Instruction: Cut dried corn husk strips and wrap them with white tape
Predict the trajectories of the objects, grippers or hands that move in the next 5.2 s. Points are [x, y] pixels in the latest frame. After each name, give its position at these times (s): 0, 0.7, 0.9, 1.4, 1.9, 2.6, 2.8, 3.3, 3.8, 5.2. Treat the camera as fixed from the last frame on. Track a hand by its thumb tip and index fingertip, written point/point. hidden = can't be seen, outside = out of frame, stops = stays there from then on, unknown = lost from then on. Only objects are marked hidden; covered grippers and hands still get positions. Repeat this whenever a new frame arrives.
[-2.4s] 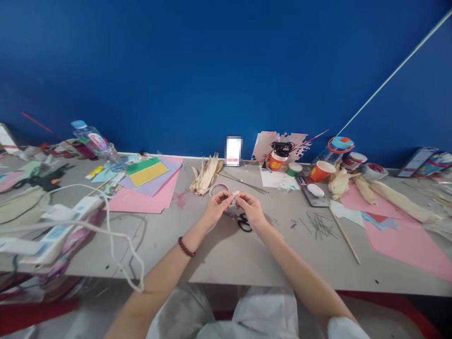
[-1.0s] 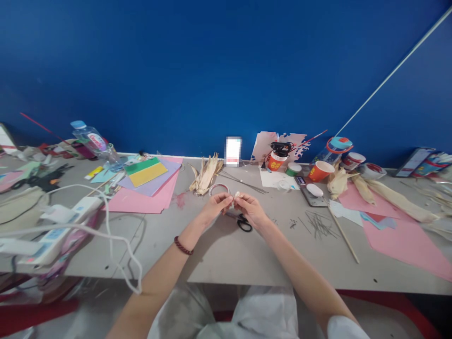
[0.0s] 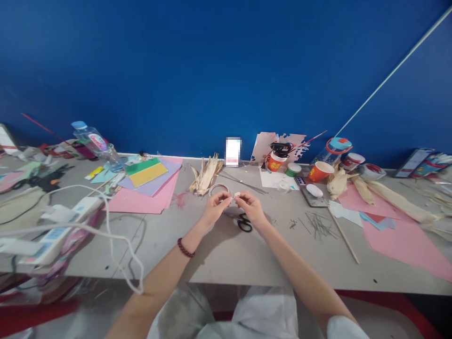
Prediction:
right hand: [236, 198]/[235, 199] [237, 197]/[235, 200] [236, 198]/[235, 200] [235, 199]/[232, 196] [236, 199]/[234, 190] [237, 197]/[235, 194] [237, 197]/[235, 195] [238, 196]/[236, 197] [237, 197]/[236, 195] [239, 202]/[232, 200]

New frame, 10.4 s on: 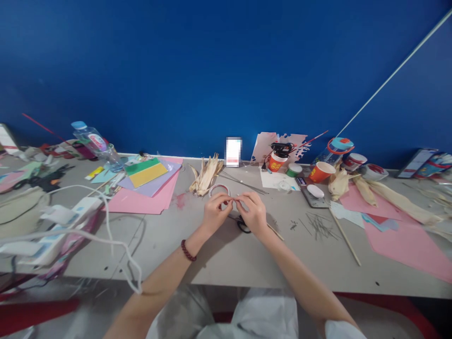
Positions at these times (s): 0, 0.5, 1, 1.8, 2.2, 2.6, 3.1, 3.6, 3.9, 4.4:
right hand: [239, 201]/[235, 200] [238, 201]/[235, 201] [238, 202]/[236, 203] [239, 202]/[235, 203] [238, 203]/[235, 204] [239, 202]/[235, 203] [238, 203]/[235, 202] [239, 202]/[237, 199] [238, 201]/[239, 196] [239, 199]/[242, 193]

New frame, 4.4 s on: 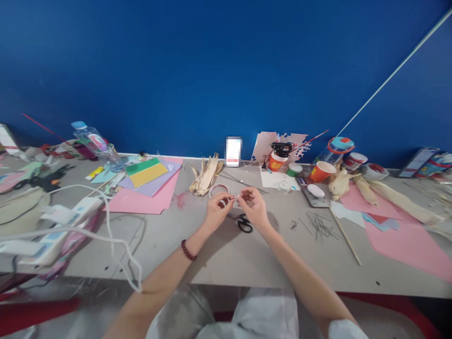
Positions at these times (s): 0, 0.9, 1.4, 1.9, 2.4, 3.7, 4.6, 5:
right hand: [239, 198]/[242, 192] [238, 198]/[242, 193] [237, 201]/[239, 193] [236, 199]/[239, 194] [238, 199]/[241, 195] [238, 204]/[238, 195] [238, 200]/[238, 202] [237, 202]/[237, 204]

